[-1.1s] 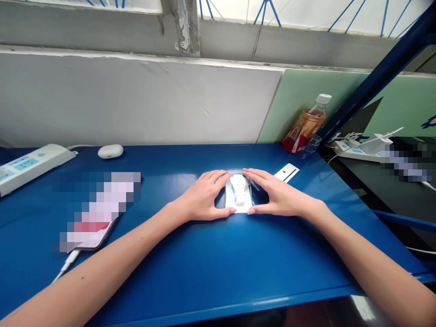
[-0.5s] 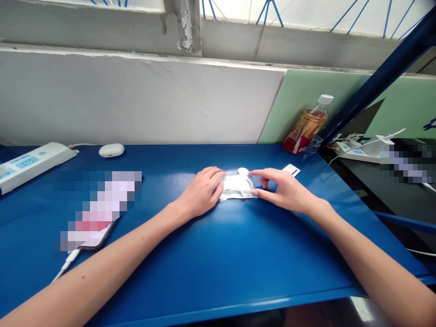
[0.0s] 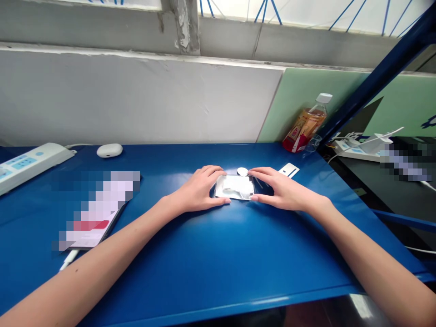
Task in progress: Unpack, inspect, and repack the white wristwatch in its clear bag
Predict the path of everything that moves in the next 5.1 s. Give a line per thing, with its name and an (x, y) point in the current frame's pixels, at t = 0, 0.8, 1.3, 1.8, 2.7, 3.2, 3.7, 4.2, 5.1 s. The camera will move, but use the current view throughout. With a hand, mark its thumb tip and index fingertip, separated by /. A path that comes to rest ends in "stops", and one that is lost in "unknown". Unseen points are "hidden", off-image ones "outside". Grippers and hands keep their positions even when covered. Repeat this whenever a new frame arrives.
left hand: (231, 202)/(229, 176) (229, 201)/(229, 176) (229, 192)/(230, 181) (226, 192)/(231, 169) (231, 203)/(232, 184) (230, 203)/(232, 184) (230, 204)/(231, 184) (225, 198)/(230, 178) (227, 198)/(228, 181)
right hand: (253, 199)/(246, 174) (256, 204)/(248, 173) (253, 198)/(242, 182) (254, 178)/(248, 177) (247, 203)/(240, 178) (254, 191)/(243, 182) (258, 187)/(246, 181) (251, 190)/(245, 186) (254, 189)/(249, 184)

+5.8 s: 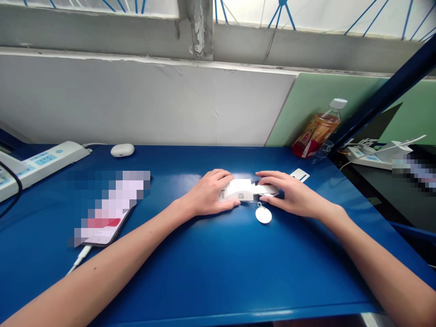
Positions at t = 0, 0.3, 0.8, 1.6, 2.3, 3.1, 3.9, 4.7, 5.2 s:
clear plastic bag with white card and round tag: (239, 189) (241, 190) (240, 192) (234, 179) stops
white wristwatch: (264, 190) (275, 183) (281, 187) (269, 178) (245, 176) (243, 172) (245, 165) (249, 168) (249, 170)
left hand: (239, 204)/(238, 185) (238, 204)/(238, 184) (238, 206)/(239, 184) (275, 199)/(280, 211) (255, 184)/(266, 199) (250, 179)/(263, 198) (256, 176)/(259, 192) (257, 184)/(262, 194) (259, 185)/(269, 195)
right hand: (264, 198)/(258, 187) (271, 183)/(271, 182) (283, 162)/(277, 183) (266, 148)/(251, 143) (245, 145)/(221, 157) (240, 147)/(220, 157) (248, 140)/(228, 148) (238, 154)/(224, 148) (249, 138)/(223, 151)

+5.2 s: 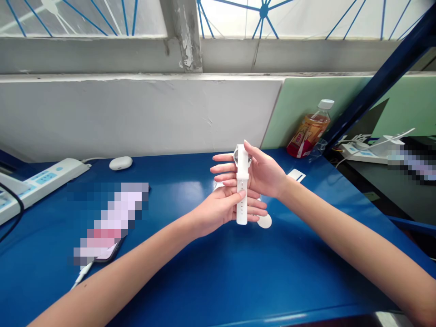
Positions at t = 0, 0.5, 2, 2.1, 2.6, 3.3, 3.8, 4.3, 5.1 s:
white wristwatch: (242, 176) (242, 176) (244, 177) (244, 177) (245, 177) (251, 166) (243, 162) (237, 173) (241, 175)
left hand: (253, 190)/(263, 199) (250, 189)/(262, 198) (251, 192)/(264, 202) (252, 192)/(265, 202) (253, 194)/(266, 202) (222, 166)/(251, 179) (228, 171)/(244, 175) (257, 189)/(254, 196) (250, 184)/(254, 190)
right hand: (240, 144)/(215, 159) (241, 144)/(215, 160) (234, 157)/(217, 158) (235, 156)/(217, 158) (235, 155)/(216, 157) (256, 127)/(255, 138) (252, 130)/(239, 145) (233, 149)/(220, 159) (251, 132)/(225, 148)

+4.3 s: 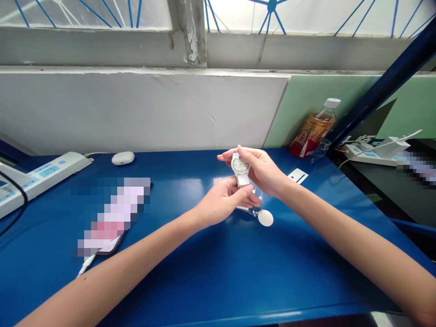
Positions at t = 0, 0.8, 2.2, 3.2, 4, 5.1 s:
clear plastic bag with white card and round tag: (245, 204) (245, 204) (245, 204) (237, 194) stops
white wristwatch: (241, 170) (245, 172) (246, 180) (259, 191) (251, 195) (247, 193)
left hand: (261, 187)/(257, 194) (253, 181)/(257, 188) (234, 183)/(243, 174) (241, 210)/(237, 186) stops
right hand: (237, 145)/(224, 156) (256, 129)/(229, 144) (256, 185)/(247, 172) (268, 185)/(263, 188) (256, 199)/(251, 194) (257, 196)/(251, 191)

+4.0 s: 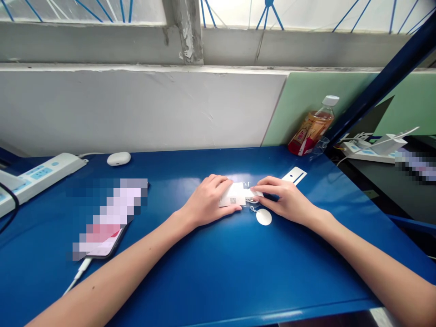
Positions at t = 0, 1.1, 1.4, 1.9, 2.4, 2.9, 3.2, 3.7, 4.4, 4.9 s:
left hand: (240, 209)/(234, 186) (241, 207)/(236, 186) (240, 207)/(236, 187) (243, 209)/(239, 182) (243, 209)/(239, 182) (242, 209)/(239, 182) (242, 209)/(240, 183) (243, 209)/(239, 183) (245, 210)/(246, 187) (235, 208)/(244, 185)
right hand: (255, 198)/(250, 193) (256, 196)/(250, 191) (260, 205)/(247, 177) (263, 193)/(251, 179) (254, 203)/(245, 189) (250, 211)/(239, 191) (249, 214)/(239, 192) (248, 216)/(239, 192) (261, 191)/(247, 187) (264, 193)/(259, 191)

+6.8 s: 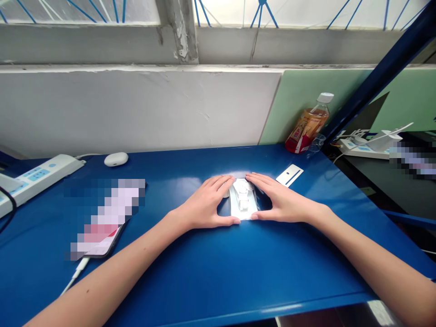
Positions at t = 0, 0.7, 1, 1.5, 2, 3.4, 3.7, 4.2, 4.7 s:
clear plastic bag with white card and round tag: (243, 199) (243, 199) (243, 198) (241, 195) (242, 195) (239, 193) (238, 191) (240, 189) (239, 185)
left hand: (240, 224)/(239, 180) (240, 223)/(238, 180) (239, 219)/(238, 179) (233, 212)/(234, 177) (235, 212)/(235, 178) (232, 206)/(238, 183) (233, 204)/(232, 181) (233, 196)/(233, 183) (227, 193)/(227, 169)
right hand: (252, 219)/(243, 178) (251, 218)/(244, 178) (251, 216)/(244, 177) (251, 209)/(246, 175) (252, 203)/(246, 176) (253, 202)/(244, 177) (253, 202)/(245, 175) (252, 205)/(244, 180) (256, 192)/(250, 177)

